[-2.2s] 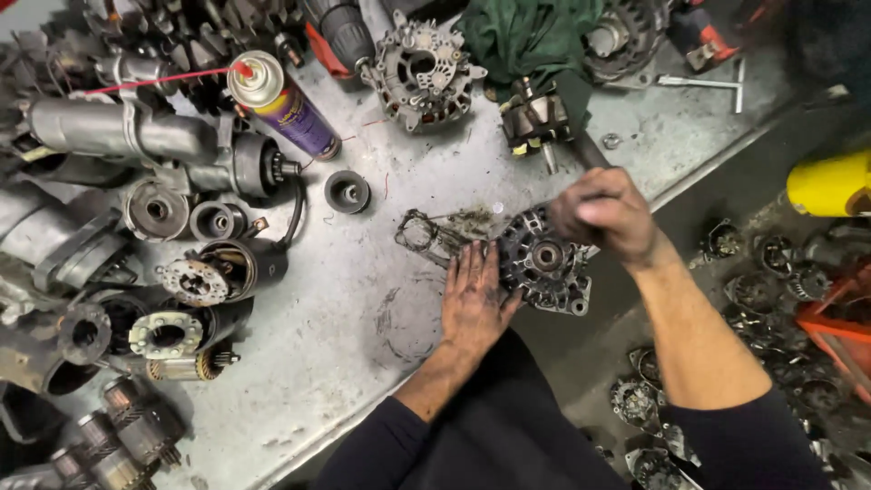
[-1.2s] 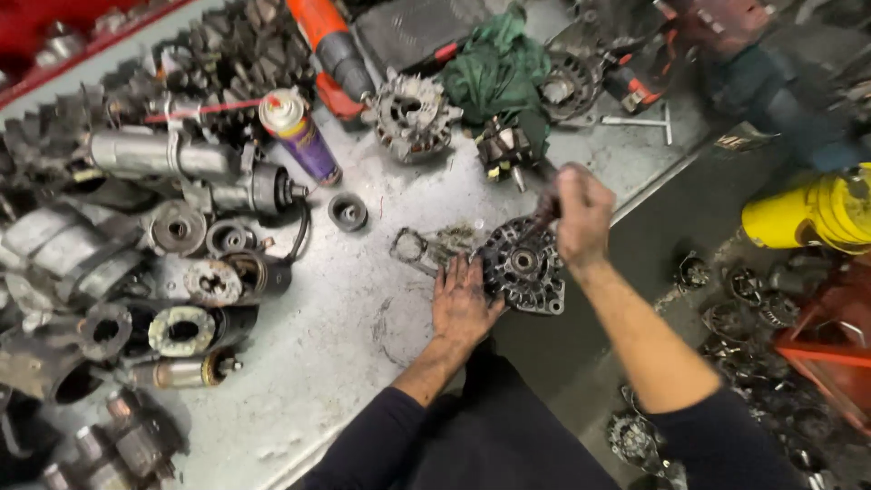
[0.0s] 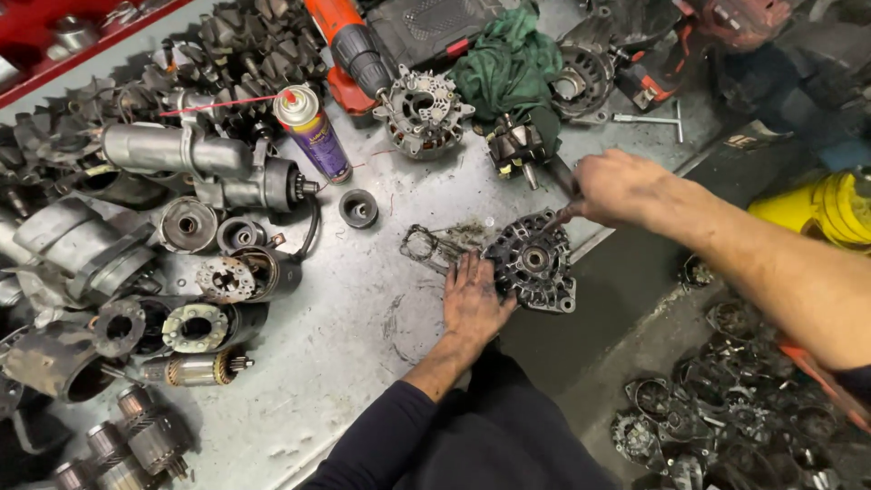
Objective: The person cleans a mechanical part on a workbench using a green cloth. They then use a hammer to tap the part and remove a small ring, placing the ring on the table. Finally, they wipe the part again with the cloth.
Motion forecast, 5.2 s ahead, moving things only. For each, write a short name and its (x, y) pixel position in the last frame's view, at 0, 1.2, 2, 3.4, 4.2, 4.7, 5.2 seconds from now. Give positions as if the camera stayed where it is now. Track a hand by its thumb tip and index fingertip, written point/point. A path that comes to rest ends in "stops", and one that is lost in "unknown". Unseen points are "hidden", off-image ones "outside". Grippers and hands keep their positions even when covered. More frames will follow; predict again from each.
brown-handled screwdriver: (566, 214) (565, 214) (599, 271) (584, 269) (585, 261) (572, 270) (579, 268)
left hand: (513, 298)/(485, 263) (512, 298)/(485, 263) (510, 301)/(486, 271) (510, 302)/(486, 270) (512, 303)/(484, 269) (560, 298)/(562, 269) (571, 286)/(564, 258)
right hand: (570, 219)/(592, 201) (594, 175)/(585, 199) (664, 230)/(643, 261) (612, 252)/(588, 262) (606, 273)/(612, 259) (576, 311)/(560, 270) (589, 289)/(584, 238)

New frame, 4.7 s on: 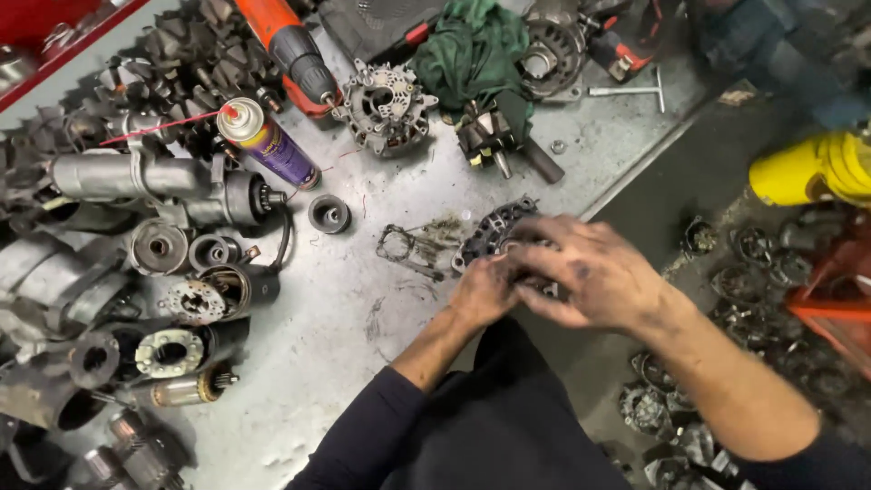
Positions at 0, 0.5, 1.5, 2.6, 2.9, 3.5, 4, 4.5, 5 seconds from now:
dark alternator housing: (501, 238) (502, 245) (530, 272) (501, 234) (512, 281) (512, 281) (536, 284) (538, 290) (535, 295)
brown-handled screwdriver: (524, 265) (538, 259) (524, 245) (556, 253) (575, 300) (572, 310) (570, 252) (570, 244) (542, 251)
left hand: (530, 289)/(531, 258) (539, 276)/(529, 248) (534, 274)/(528, 241) (530, 268)/(522, 240) (523, 302)/(507, 258) (452, 399)/(440, 375) (550, 279)/(540, 246) (546, 271)/(528, 238) (537, 271)/(523, 250)
right hand: (533, 306)/(511, 267) (543, 283)/(529, 233) (568, 267)/(572, 245) (569, 262)/(588, 231) (575, 296)/(573, 271) (568, 289)/(577, 271) (567, 254)/(576, 210) (545, 262)/(571, 209) (540, 280)/(549, 238)

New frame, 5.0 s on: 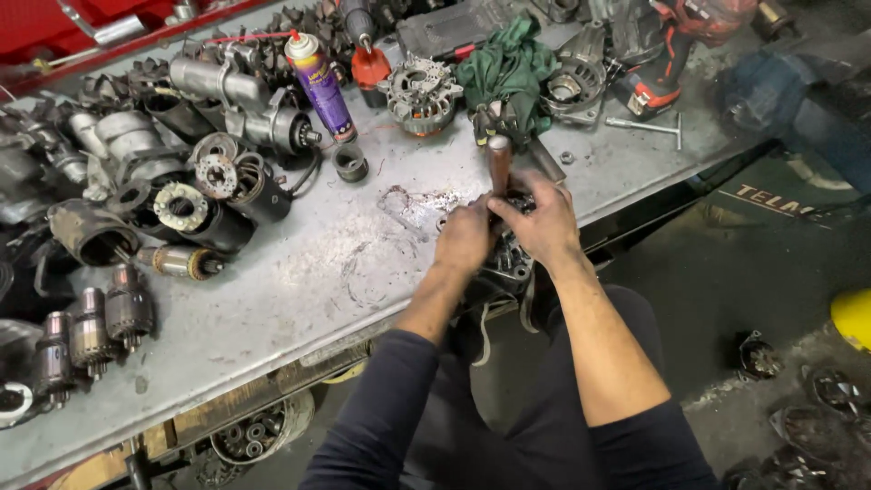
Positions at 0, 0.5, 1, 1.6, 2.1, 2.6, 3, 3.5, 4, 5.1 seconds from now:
dark alternator housing: (501, 253) (495, 236) (499, 225) (507, 229) (504, 230) (506, 235) (506, 235) (506, 237) (504, 236) (497, 223)
brown-handled screwdriver: (499, 177) (501, 185) (553, 170) (581, 166) (554, 149) (539, 138) (530, 134) (530, 143) (524, 142) (526, 127)
left hand: (503, 220)/(495, 199) (498, 228)/(494, 206) (493, 239)/(486, 204) (501, 241)/(489, 225) (516, 197)/(516, 184) (525, 197)/(522, 175) (518, 196)/(516, 172) (518, 197)/(517, 169) (513, 200)/(509, 176) (507, 182)/(507, 164)
right hand: (493, 204)/(509, 169) (488, 207)/(506, 169) (523, 160)/(527, 142) (571, 135)/(566, 136) (574, 119)/(540, 136) (525, 122)/(540, 102) (512, 129)/(526, 106) (505, 135)/(524, 105) (500, 144)/(523, 111) (511, 121)/(519, 103)

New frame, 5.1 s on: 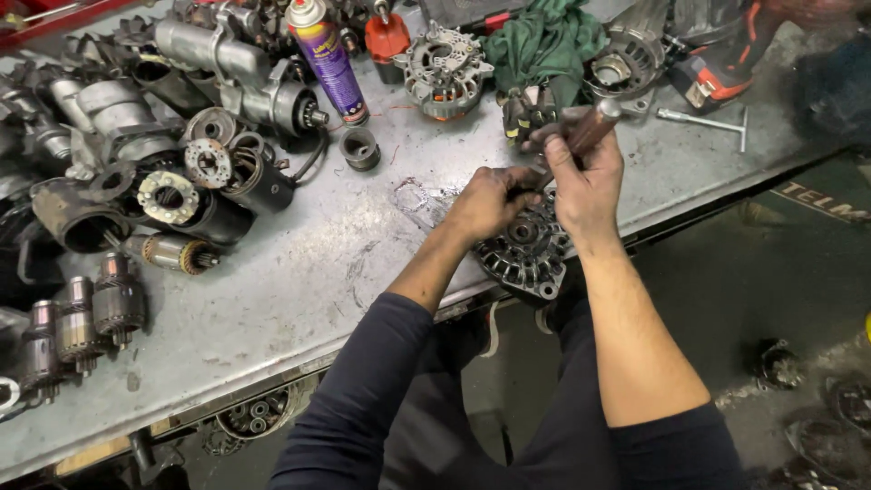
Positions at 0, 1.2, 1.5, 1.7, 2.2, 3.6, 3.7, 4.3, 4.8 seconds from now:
brown-handled screwdriver: (572, 147) (515, 154) (532, 141) (516, 135) (529, 144) (523, 138) (518, 140) (529, 133) (526, 163)
left hand: (540, 202)/(540, 179) (525, 207)/(526, 179) (526, 197)/(528, 173) (534, 191)/(535, 169) (543, 193)/(533, 163) (533, 196)/(520, 157) (533, 194)/(516, 153) (533, 193)/(518, 155) (517, 216)/(512, 196)
right hand: (554, 138)/(566, 115) (520, 106)/(511, 150) (564, 89)/(547, 121) (519, 101)/(525, 136) (547, 89)/(541, 126) (500, 139)/(534, 97) (502, 141)/(534, 101) (504, 136)/(529, 94) (542, 125)/(529, 132)

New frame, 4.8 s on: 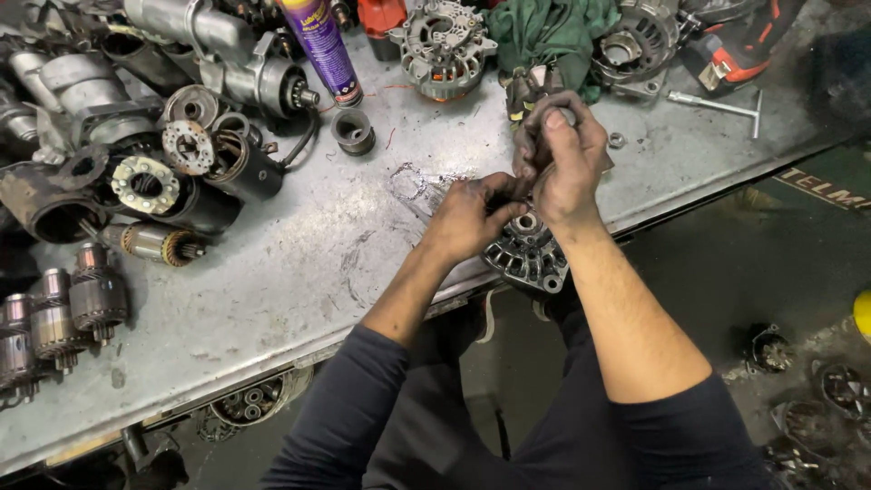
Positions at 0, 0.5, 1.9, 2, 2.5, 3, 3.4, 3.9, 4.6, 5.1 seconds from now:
dark alternator housing: (527, 238) (527, 241) (520, 242) (523, 244) (521, 238) (512, 230) (515, 230) (455, 201) (397, 104) (394, 121)
brown-handled screwdriver: (539, 157) (530, 173) (530, 149) (527, 151) (497, 155) (598, 133) (625, 154) (647, 157) (635, 156) (632, 158)
left hand: (523, 211)/(518, 188) (530, 218)/(512, 193) (519, 209)/(511, 172) (524, 210)/(508, 172) (510, 207)/(501, 176) (492, 292)/(477, 295) (547, 293)/(539, 278) (483, 264)/(477, 256) (342, 163)/(328, 126) (329, 169)/(324, 114)
right hand: (559, 115)/(542, 121) (550, 117)/(535, 144) (501, 155)/(521, 84) (491, 160)/(518, 89) (488, 168)/(500, 122) (615, 93)/(627, 77) (668, 97)/(670, 94) (709, 104)/(705, 100) (682, 103)/(678, 100) (677, 103)/(672, 99)

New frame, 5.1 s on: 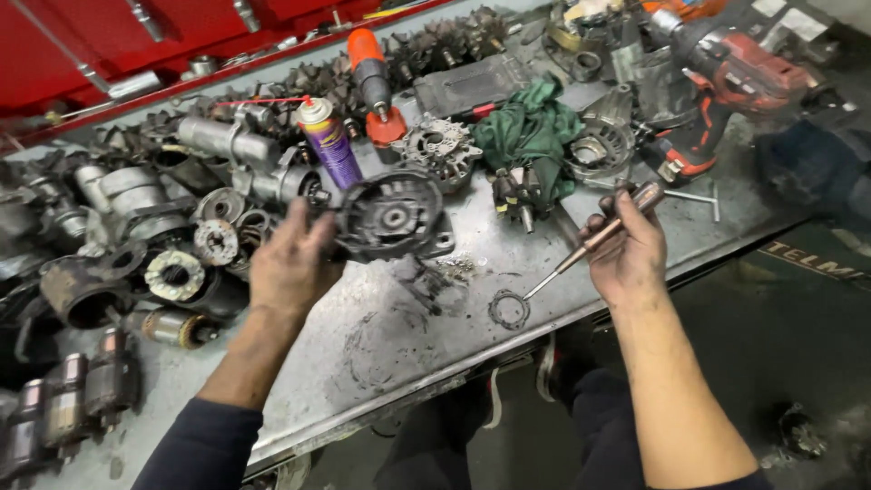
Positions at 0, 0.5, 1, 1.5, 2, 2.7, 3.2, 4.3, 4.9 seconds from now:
dark alternator housing: (391, 218) (384, 258) (395, 268) (392, 269) (392, 269) (394, 274) (392, 276) (381, 271) (396, 286)
brown-handled screwdriver: (595, 240) (595, 242) (487, 241) (481, 242) (483, 243) (459, 236) (453, 240) (493, 223) (415, 256)
left hand: (335, 261)/(332, 216) (317, 275)/(330, 243) (322, 278)/(338, 249) (322, 277)/(337, 247) (320, 279)/(340, 248) (322, 279)/(343, 251) (322, 282)/(343, 252) (314, 280)/(326, 263) (341, 294)/(354, 276)
right hand: (623, 194)/(619, 191) (653, 178)/(613, 184) (532, 204)/(525, 214) (519, 207)/(512, 218) (511, 211)/(511, 223) (483, 217)/(481, 222) (478, 216)/(478, 223) (535, 202)/(536, 208) (396, 260)/(419, 250)

